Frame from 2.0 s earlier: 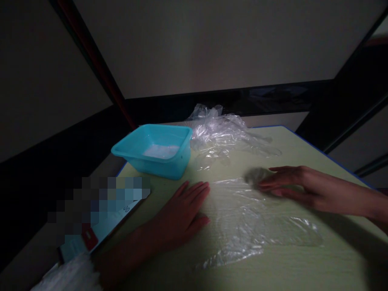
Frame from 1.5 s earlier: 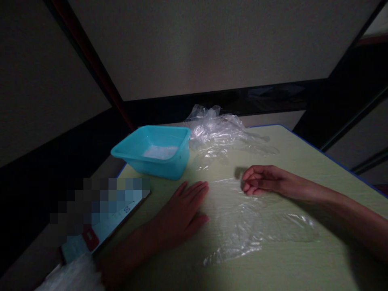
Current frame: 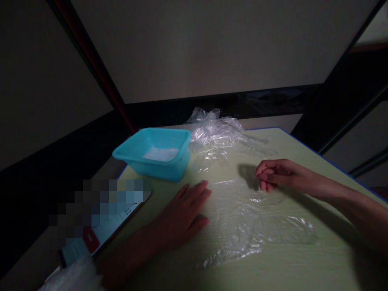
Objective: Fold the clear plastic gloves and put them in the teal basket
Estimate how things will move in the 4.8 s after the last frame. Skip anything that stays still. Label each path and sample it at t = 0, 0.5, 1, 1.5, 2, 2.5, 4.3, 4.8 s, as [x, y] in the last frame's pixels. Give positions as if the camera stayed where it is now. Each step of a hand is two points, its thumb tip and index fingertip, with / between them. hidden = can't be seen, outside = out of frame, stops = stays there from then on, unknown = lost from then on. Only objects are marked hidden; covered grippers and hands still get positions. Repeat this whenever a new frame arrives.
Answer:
clear plastic glove: [241, 225] [242, 225] [247, 230] [249, 241] [253, 247] [241, 233] [229, 224] [231, 226]
left hand: [206, 220]/[211, 194] [210, 233]/[222, 217] [220, 264]/[230, 242] outside/[251, 289] [228, 276]/[246, 255] [208, 225]/[215, 197] [201, 206]/[206, 193] [204, 211]/[209, 216]
right hand: [257, 178]/[258, 181] [252, 176]/[254, 185] [247, 180]/[240, 183] [238, 205]/[223, 186] [243, 201]/[226, 185] [239, 197]/[224, 184] unknown

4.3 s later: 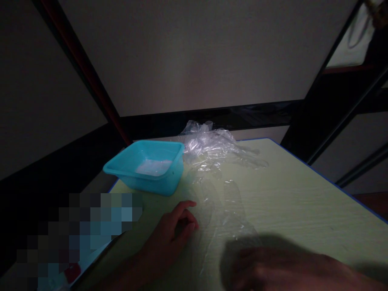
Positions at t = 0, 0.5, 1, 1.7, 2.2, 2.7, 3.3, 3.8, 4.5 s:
clear plastic glove: [223, 241] [224, 243] [222, 243] [222, 234] [222, 218] [222, 211] stops
left hand: [194, 223]/[198, 208] [196, 228]/[201, 233] [196, 228]/[200, 236] [193, 245]/[203, 243] [203, 244]/[203, 238] [198, 223]/[195, 232] [198, 215]/[194, 223] [198, 214]/[194, 222] [197, 213]/[192, 210]

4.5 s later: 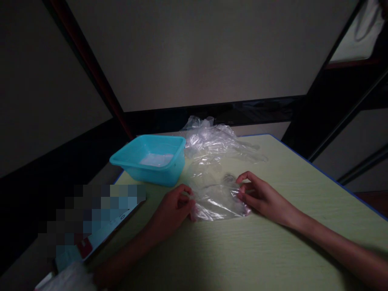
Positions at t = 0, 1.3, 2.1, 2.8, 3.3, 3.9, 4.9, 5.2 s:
clear plastic glove: [218, 200] [222, 215] [223, 215] [223, 214] [222, 214] [223, 214] [226, 213] [226, 212]
left hand: [197, 201]/[193, 199] [198, 220]/[194, 196] [200, 217]/[195, 197] [196, 213]/[201, 208] [195, 215]/[200, 212] [207, 235]/[215, 209] [208, 242]/[212, 205] [208, 238]/[211, 202]
right hand: [234, 194]/[238, 186] [239, 201]/[240, 193] [238, 199]/[240, 186] [240, 197]/[233, 191] [241, 195]/[234, 195] [239, 222]/[221, 199] [246, 187]/[253, 196] [239, 194]/[246, 198]

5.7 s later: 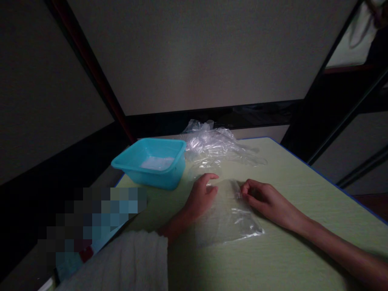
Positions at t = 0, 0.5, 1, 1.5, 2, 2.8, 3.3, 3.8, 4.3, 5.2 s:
clear plastic glove: [226, 217] [225, 218] [223, 216] [225, 218] [235, 220] [234, 219] [235, 220] [235, 220] [235, 219] [222, 221]
left hand: [214, 187]/[220, 178] [223, 187]/[224, 171] [221, 182]/[224, 182] [222, 184]/[225, 177] [239, 236]/[240, 197] [238, 235]/[234, 194] [239, 234]/[234, 195] [237, 236]/[234, 196] [237, 236]/[232, 191] [203, 243]/[206, 203]
right hand: [243, 196]/[246, 200] [239, 204]/[243, 203] [243, 220]/[239, 204] [243, 220]/[237, 212] [242, 213]/[238, 210] [249, 224]/[243, 205] [245, 219]/[246, 208] [249, 222]/[247, 207] [246, 201]/[245, 187] [248, 253]/[224, 197]

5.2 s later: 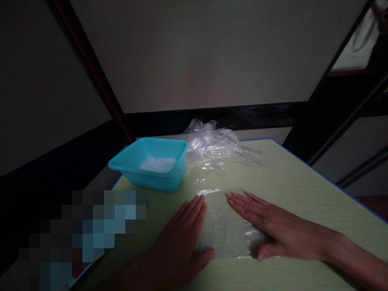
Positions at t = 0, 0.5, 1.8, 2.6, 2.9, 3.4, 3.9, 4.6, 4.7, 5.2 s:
clear plastic glove: [227, 228] [231, 227] [229, 217] [247, 244] [254, 249] [236, 242] [236, 247] [234, 242] stops
left hand: [207, 252]/[210, 207] [210, 261]/[209, 205] [207, 240]/[215, 233] [213, 251]/[212, 265] [210, 234]/[208, 237] [205, 218]/[199, 225] [205, 234]/[214, 208] [208, 248]/[210, 209] [206, 247]/[210, 209] [197, 226]/[206, 202]
right hand: [257, 264]/[230, 201] [269, 275]/[230, 201] [264, 220]/[254, 224] [277, 211]/[276, 222] [264, 205]/[270, 218] [242, 196]/[247, 204] [248, 236]/[225, 201] [253, 239]/[231, 198] [254, 235]/[232, 196] [259, 198]/[238, 188]

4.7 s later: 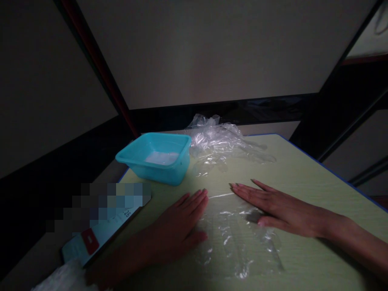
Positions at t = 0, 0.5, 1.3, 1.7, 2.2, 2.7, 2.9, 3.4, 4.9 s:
clear plastic glove: [234, 231] [235, 232] [220, 236] [213, 233] [212, 233] [214, 229] [215, 229] [220, 218] [230, 225]
left hand: [207, 235]/[211, 201] [198, 215]/[207, 193] [199, 207]/[205, 189] [200, 206]/[205, 189] [198, 202]/[203, 181] [196, 201]/[200, 182] [196, 201]/[200, 184] [193, 199]/[196, 183] [202, 210]/[208, 189]
right hand: [254, 226]/[233, 189] [259, 191]/[239, 181] [261, 208]/[247, 214] [262, 236]/[244, 236] [241, 240]/[217, 196] [256, 249]/[229, 192] [245, 226]/[226, 185] [254, 246]/[227, 188] [251, 224]/[236, 179]

